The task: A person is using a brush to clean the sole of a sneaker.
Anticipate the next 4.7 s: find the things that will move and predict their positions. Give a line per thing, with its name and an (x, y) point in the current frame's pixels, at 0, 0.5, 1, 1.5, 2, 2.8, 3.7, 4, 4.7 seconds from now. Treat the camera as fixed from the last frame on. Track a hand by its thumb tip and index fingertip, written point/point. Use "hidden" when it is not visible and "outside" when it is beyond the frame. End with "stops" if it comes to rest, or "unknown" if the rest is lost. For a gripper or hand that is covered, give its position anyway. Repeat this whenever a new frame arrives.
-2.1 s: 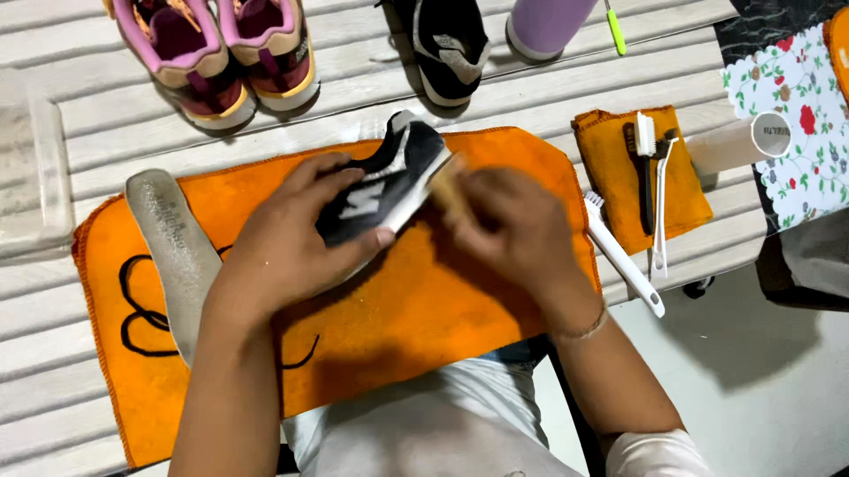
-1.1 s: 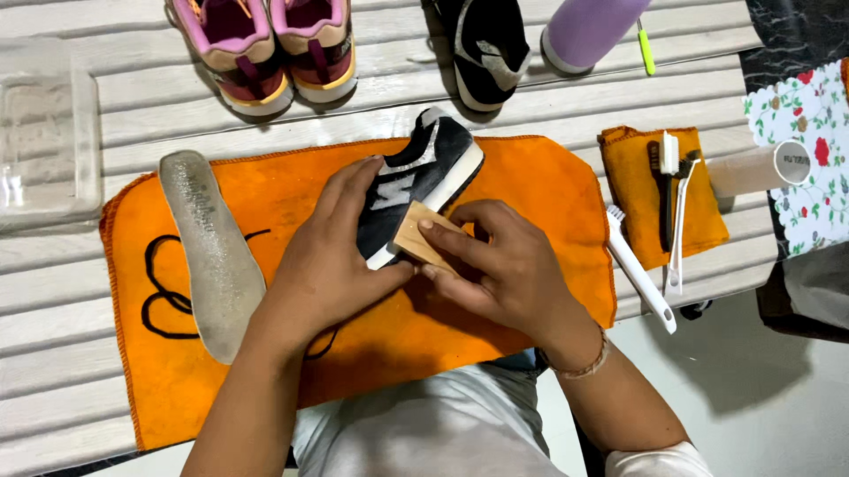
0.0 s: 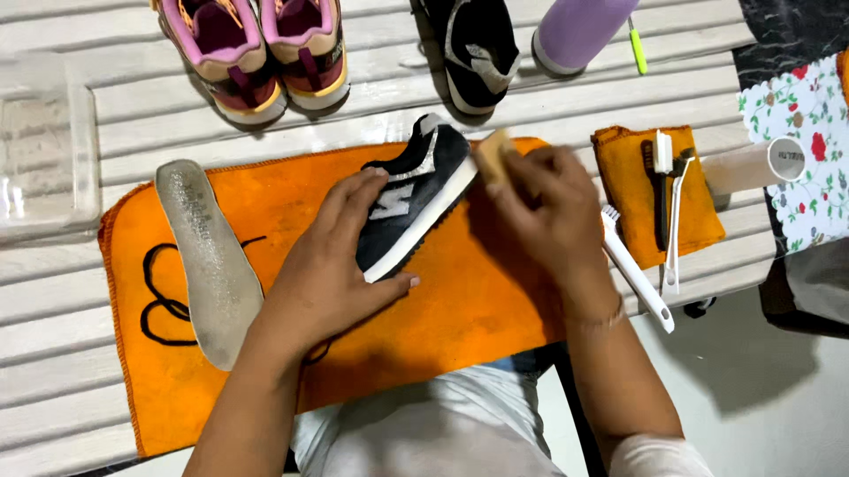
wooden block brush: (496, 162) (471, 188) (428, 235) (456, 220) (438, 236) (443, 197) (465, 159) (446, 174) (464, 176)
left hand: (409, 283)/(388, 177) (413, 292)/(392, 179) (392, 272)/(385, 179) (404, 260)/(398, 195) (397, 253)/(390, 191) (376, 229)/(371, 185) (379, 223)/(371, 178) (380, 219)/(370, 177) (391, 229)/(381, 177)
right hand: (492, 186)/(505, 148) (466, 216)/(481, 179) (421, 271)/(436, 211) (443, 249)/(482, 198) (430, 267)/(456, 213) (436, 228)/(460, 177) (451, 185)/(469, 130) (439, 203)/(442, 153) (461, 203)/(463, 156)

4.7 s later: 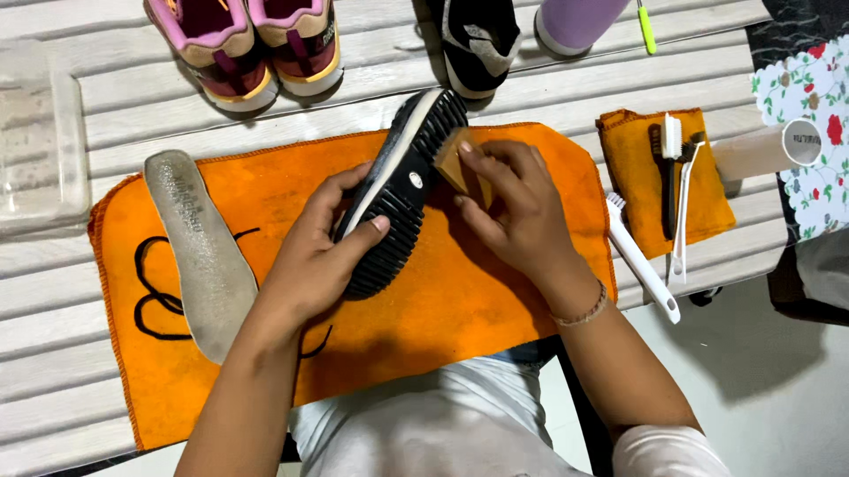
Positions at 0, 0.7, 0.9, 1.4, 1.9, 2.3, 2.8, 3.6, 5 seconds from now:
wooden block brush: (463, 167) (458, 158) (447, 135) (459, 136) (470, 138) (445, 152) (464, 147) (421, 196) (438, 221)
left hand: (388, 222)/(377, 169) (390, 224)/(374, 168) (396, 230)/(380, 173) (398, 230)/(379, 172) (400, 231)/(381, 170) (399, 233)/(380, 174) (404, 234)/(382, 171) (394, 223)/(378, 175) (405, 249)/(385, 172)
right hand: (460, 194)/(461, 146) (451, 188)/(456, 134) (437, 167)/(448, 112) (444, 167)/(472, 107) (455, 165)/(483, 124) (432, 181)/(457, 132) (455, 176)/(476, 131) (421, 233)/(430, 178) (437, 258)/(447, 214)

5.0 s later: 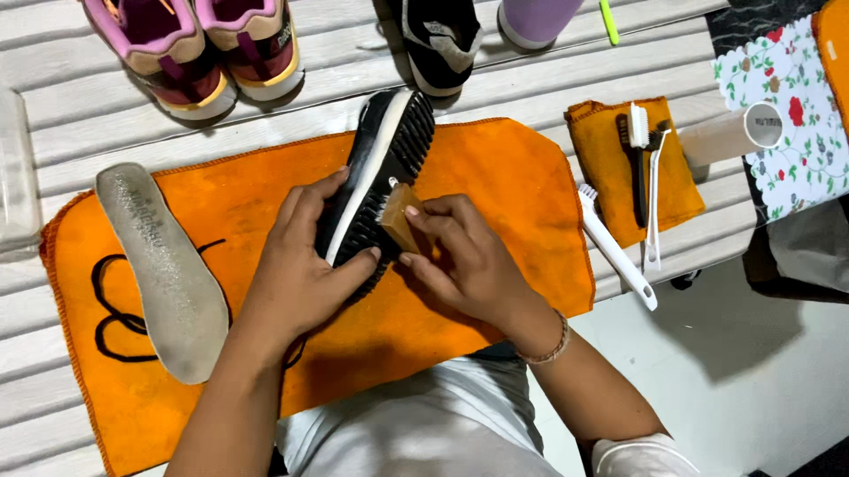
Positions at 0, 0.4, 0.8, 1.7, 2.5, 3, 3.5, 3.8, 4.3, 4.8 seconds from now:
wooden block brush: (403, 220) (385, 208) (375, 203) (385, 221) (409, 246) (380, 232) (377, 233) (415, 249) (366, 241) (363, 235)
left hand: (372, 250)/(346, 173) (371, 251)/(341, 175) (374, 253)/(340, 177) (372, 259)/(344, 176) (371, 276)/(350, 177) (376, 276)/(346, 180) (374, 275)/(343, 181) (371, 276)/(347, 177) (361, 281)/(345, 178) (361, 278)/(345, 180)
right hand: (406, 258)/(412, 213) (390, 248)/(392, 204) (376, 244)/(380, 192) (391, 253)/(390, 214) (413, 280)/(416, 238) (384, 266)/(387, 229) (381, 262)/(385, 224) (417, 278)/(425, 241) (376, 271)/(373, 239) (374, 263)/(368, 233)

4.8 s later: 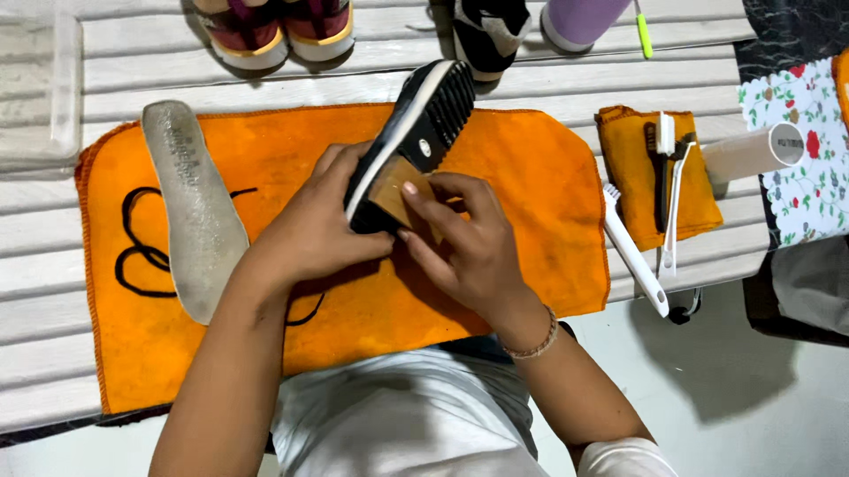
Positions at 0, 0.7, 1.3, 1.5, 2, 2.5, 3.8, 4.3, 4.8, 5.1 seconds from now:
black sneaker with white midsole: (406, 156) (407, 160) (409, 156) (409, 161) (409, 159) (404, 166) (401, 118) (390, 182) (408, 159) (410, 162)
wooden block brush: (401, 192) (412, 237) (389, 232) (364, 255) (379, 228) (425, 167) outside outside (395, 214) (392, 232)
left hand: (389, 240)/(384, 145) (368, 195)/(377, 140) (349, 161)/(382, 143) (352, 168)/(381, 147) (351, 164)/(380, 144) (356, 167)/(380, 145) (355, 176)/(373, 170) (373, 166)/(393, 143) (362, 167)/(384, 141) (354, 162)/(382, 140)
right hand: (405, 225)/(409, 187) (422, 266)/(414, 236) (407, 257)/(402, 235) (399, 237)/(390, 220) (401, 244)/(385, 229) (424, 203)/(429, 158) (29, 68)/(3, 81) outside (411, 243)/(397, 181) (415, 234)/(401, 213)

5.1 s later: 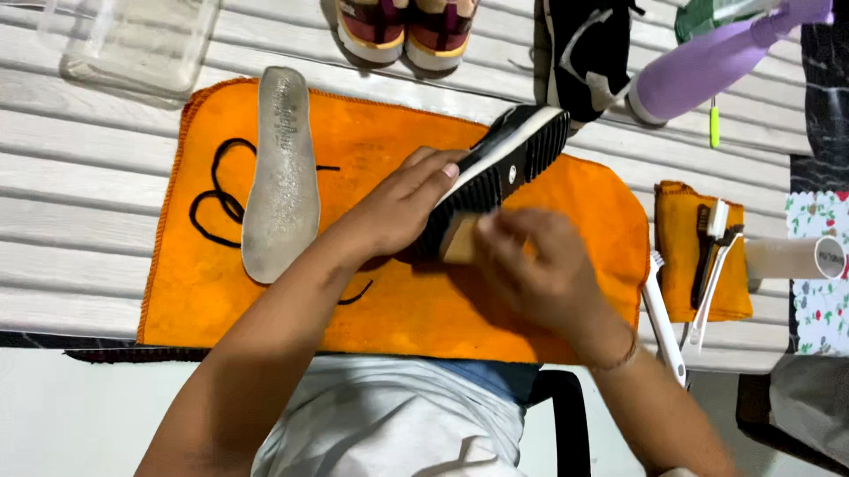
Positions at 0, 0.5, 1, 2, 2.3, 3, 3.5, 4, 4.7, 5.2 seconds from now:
wooden block brush: (467, 240) (497, 180) (425, 254) (426, 261) (420, 261) (468, 252) (449, 260) (449, 267) (473, 234) (491, 224)
right hand: (486, 247)/(485, 224) (499, 204)/(513, 157) (432, 280)/(435, 240) (442, 272)/(428, 252) (437, 272)/(436, 252) (488, 257)/(474, 240) (466, 263)/(453, 260) (459, 269)/(454, 269) (489, 243)/(481, 222) (475, 252)/(510, 211)

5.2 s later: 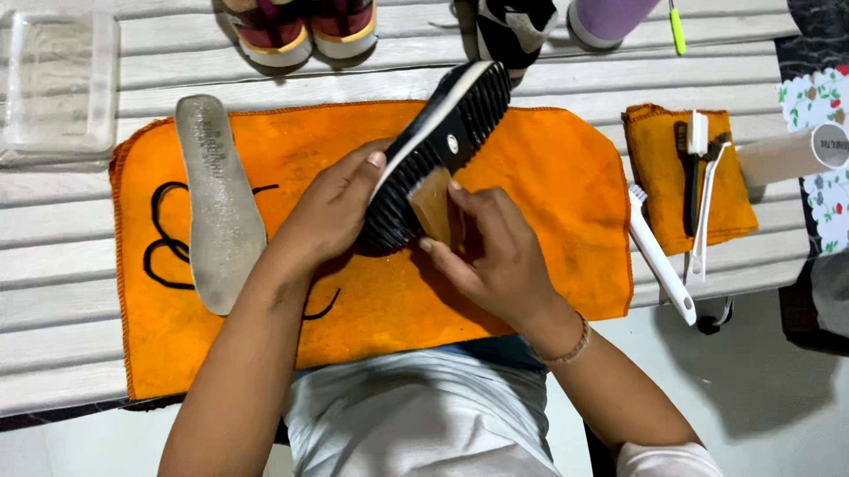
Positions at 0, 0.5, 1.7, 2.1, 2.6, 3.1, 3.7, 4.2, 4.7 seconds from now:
wooden block brush: (436, 208) (455, 194) (403, 239) (406, 229) (371, 266) (457, 148) (468, 124) (478, 173) (476, 178)
right hand: (428, 241)/(452, 190) (447, 224)/(464, 182) (420, 267)/(406, 228) (416, 246)/(402, 235) (376, 292)/(366, 279) (464, 180)/(461, 133) (471, 157)/(469, 108) (479, 206)/(475, 160) (474, 212)/(478, 164)

